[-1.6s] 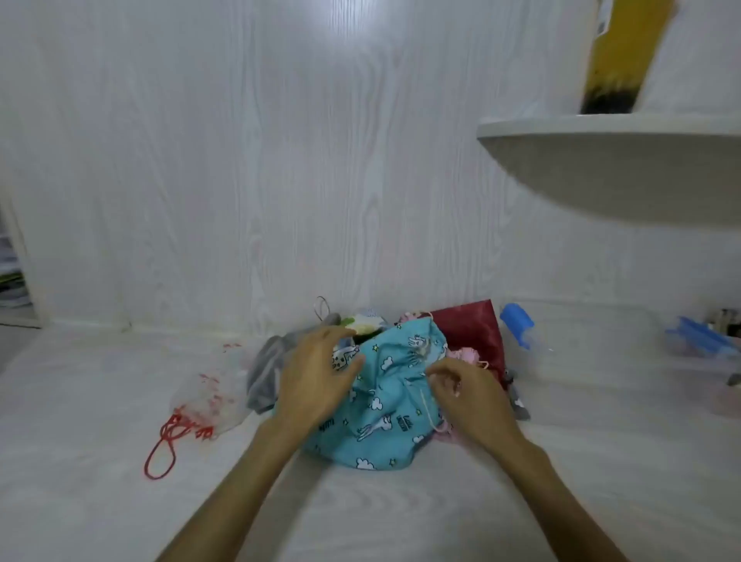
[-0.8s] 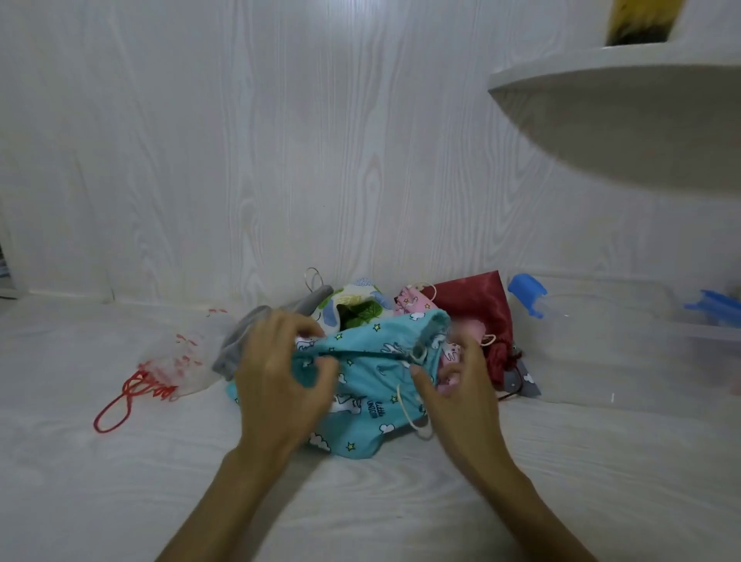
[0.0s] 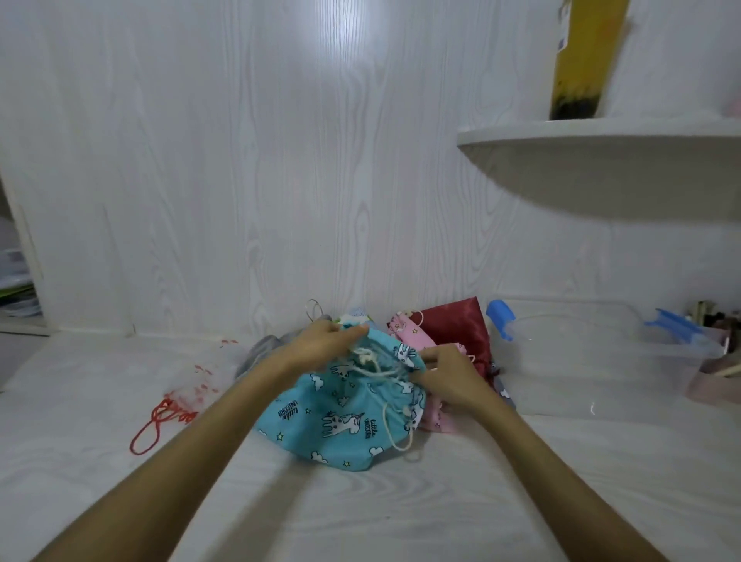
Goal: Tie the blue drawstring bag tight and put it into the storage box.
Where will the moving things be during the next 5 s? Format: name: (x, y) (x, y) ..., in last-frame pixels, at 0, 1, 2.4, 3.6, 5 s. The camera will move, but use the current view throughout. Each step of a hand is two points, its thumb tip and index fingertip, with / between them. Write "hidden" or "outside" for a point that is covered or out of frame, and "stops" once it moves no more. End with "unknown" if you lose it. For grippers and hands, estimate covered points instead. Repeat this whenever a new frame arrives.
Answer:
blue unicorn drawstring bag: (345, 406) (334, 383) (334, 401) (338, 381) (345, 397)
left hand: (369, 328)/(361, 353) (228, 335)/(221, 333) (326, 406)/(317, 433) (351, 323)/(345, 300) (364, 308)/(380, 318)
right hand: (410, 374)/(401, 371) (492, 317)/(500, 336) (375, 408)/(372, 426) (388, 311)/(393, 316) (392, 346)/(398, 354)

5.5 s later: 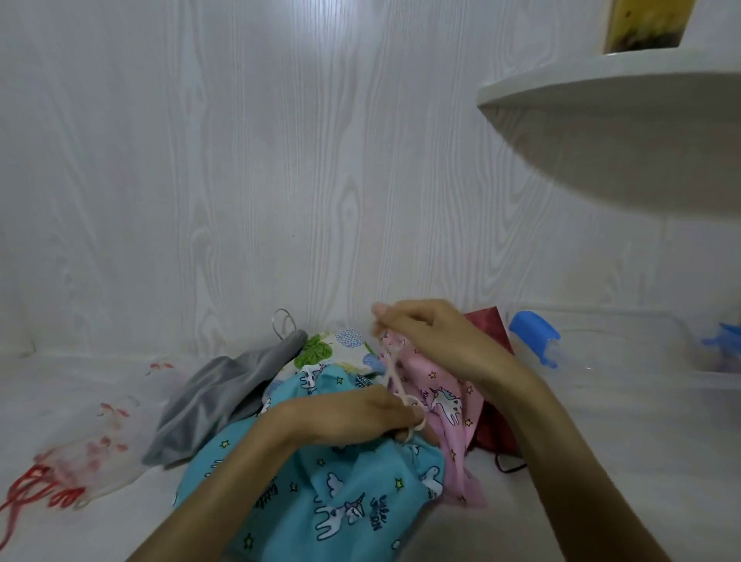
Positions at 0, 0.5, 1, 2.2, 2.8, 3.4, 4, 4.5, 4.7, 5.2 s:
blue unicorn drawstring bag: (330, 481) (333, 472) (326, 459) (319, 446) (323, 440) (327, 443) (327, 440) (325, 453) (323, 456) (322, 437)
left hand: (432, 409)/(432, 460) (393, 371)/(416, 399) (369, 333)/(389, 358) (363, 353)/(362, 342) (361, 335)/(363, 318) (365, 323)/(371, 328) (349, 309)/(348, 320) (364, 345)/(367, 353) (373, 351)/(378, 353) (355, 327)/(358, 333)
right hand: (371, 303)/(362, 334) (380, 366)/(388, 385) (460, 295)/(488, 272) (357, 355)/(355, 357) (361, 344)/(354, 348) (379, 322)/(365, 332) (444, 361)/(452, 329) (362, 402)/(398, 350) (403, 372)/(377, 307) (392, 330)/(396, 334)

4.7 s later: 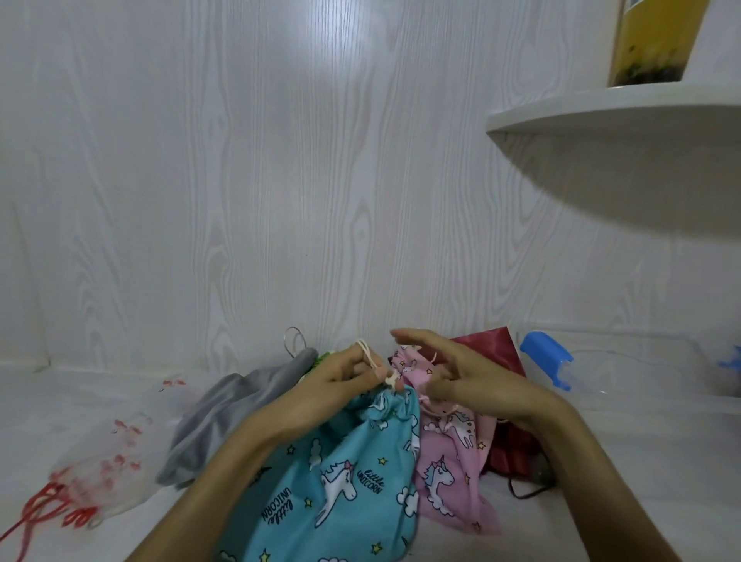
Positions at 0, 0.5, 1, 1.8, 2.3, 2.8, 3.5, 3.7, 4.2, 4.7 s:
blue unicorn drawstring bag: (336, 479) (335, 459) (326, 457) (347, 490) (352, 481) (352, 478) (352, 476) (352, 476) (340, 468) (340, 460)
left hand: (386, 372)/(390, 373) (368, 347)/(371, 353) (332, 316)/(352, 323) (436, 429)/(443, 444) (407, 381)/(428, 401) (394, 359)/(412, 376) (399, 366)/(411, 379) (400, 378)/(405, 370) (387, 385)/(383, 365) (387, 355)/(375, 351)
right hand: (416, 393)/(389, 327) (406, 351)/(409, 355) (410, 373)/(401, 394) (398, 333)/(418, 379) (399, 349)/(408, 377) (444, 294)/(468, 322) (403, 380)/(404, 381) (408, 383)/(408, 392) (382, 380)/(377, 378) (386, 357)/(371, 369)

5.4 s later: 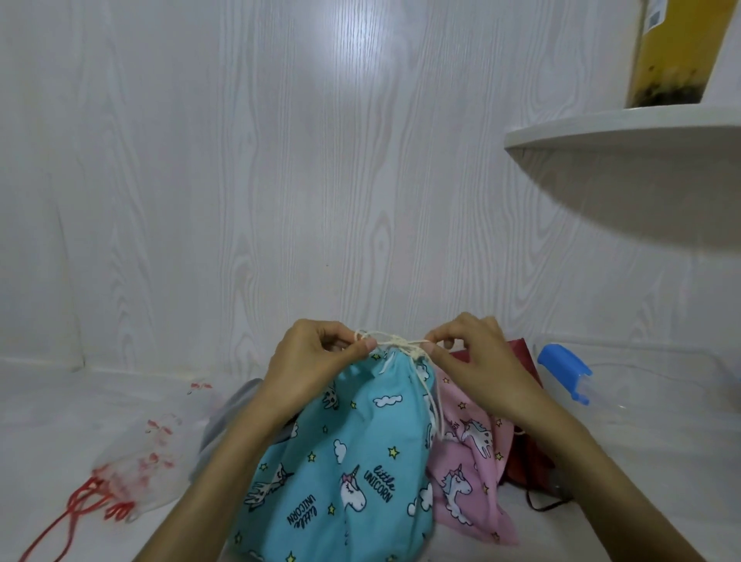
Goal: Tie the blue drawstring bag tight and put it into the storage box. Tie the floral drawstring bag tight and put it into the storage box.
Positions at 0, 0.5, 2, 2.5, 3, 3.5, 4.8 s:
blue unicorn drawstring bag: (347, 458) (360, 482) (651, 358) (633, 426) stops
floral drawstring bag: (364, 375) (364, 375) (364, 375) (364, 375) (368, 435) (350, 420) (347, 434)
left hand: (383, 339)/(374, 352) (392, 397)/(382, 379) (634, 380)/(607, 370) (579, 365)/(578, 353) (341, 451)/(343, 423) (329, 370)/(322, 370) (327, 371)/(326, 379)
right hand: (419, 341)/(416, 345) (437, 382)/(449, 382) (663, 364)/(640, 343) (657, 371)/(653, 379) (425, 409)/(416, 377) (405, 360)/(391, 360) (347, 410)/(383, 336)

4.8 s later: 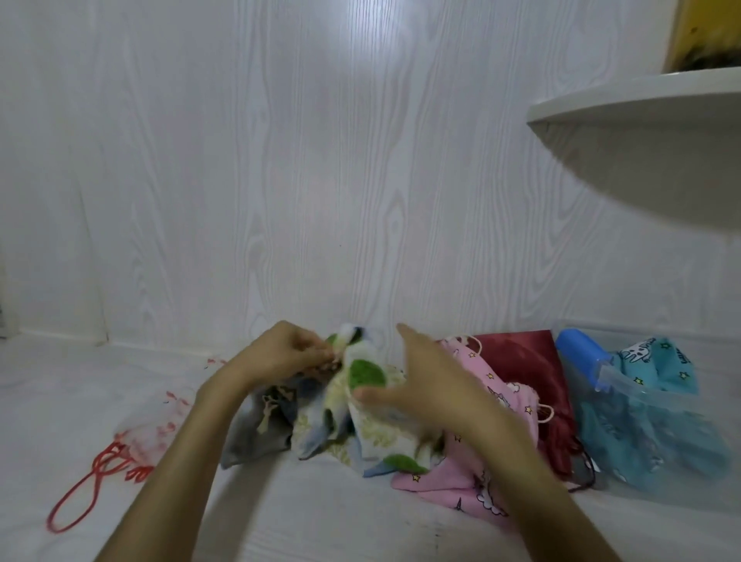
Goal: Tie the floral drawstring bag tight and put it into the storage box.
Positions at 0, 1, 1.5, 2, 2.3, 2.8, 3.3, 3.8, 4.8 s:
floral drawstring bag: (357, 408) (392, 395) (393, 398) (384, 411) (372, 413) (389, 385) (393, 392) (395, 399) (399, 403)
left hand: (339, 349)/(338, 357) (379, 395)/(379, 368) (363, 356)/(376, 361) (387, 302)/(390, 343) (371, 330)/(369, 351) (323, 284)/(338, 285) (263, 281)/(275, 300) (328, 360)/(334, 322) (367, 366)/(332, 386)
right hand: (358, 387)/(395, 316) (420, 332)/(428, 368) (439, 303)/(437, 294) (377, 359)/(387, 358) (358, 359)/(396, 348) (470, 280)/(447, 281) (570, 286)/(559, 289) (491, 337)/(491, 356) (427, 337)/(424, 355)

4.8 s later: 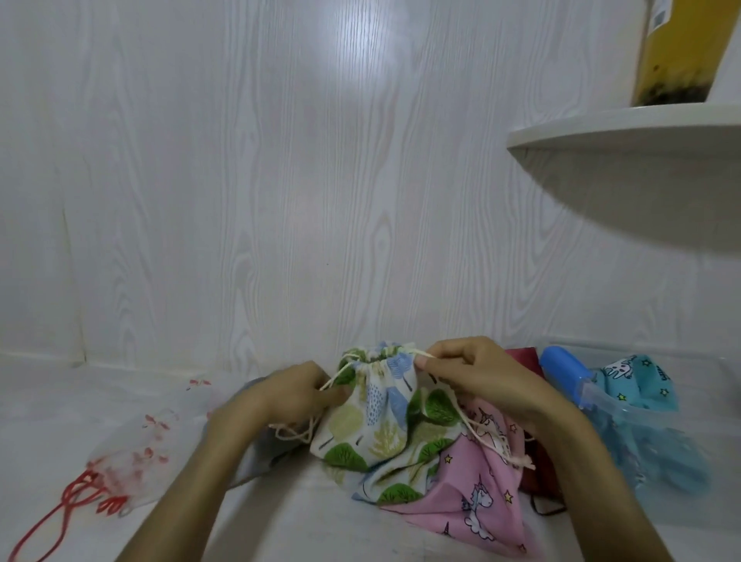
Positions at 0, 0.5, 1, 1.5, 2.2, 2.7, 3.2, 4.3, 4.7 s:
floral drawstring bag: (384, 425) (385, 412) (392, 424) (384, 430) (376, 454) (390, 444) (403, 455) (390, 441) (387, 446)
left hand: (354, 386)/(318, 407) (348, 312)/(332, 352) (338, 336)/(323, 342) (367, 339)/(362, 382) (381, 364)/(374, 382) (399, 366)/(403, 385) (472, 449)/(479, 483) (381, 354)/(402, 383) (413, 372)/(409, 398)
right hand: (413, 357)/(410, 375) (437, 326)/(474, 365) (439, 340)/(475, 370) (387, 363)/(435, 382) (375, 416)/(408, 427) (445, 400)/(459, 427) (416, 320)/(407, 346) (498, 342)/(496, 345) (407, 391)/(409, 403)

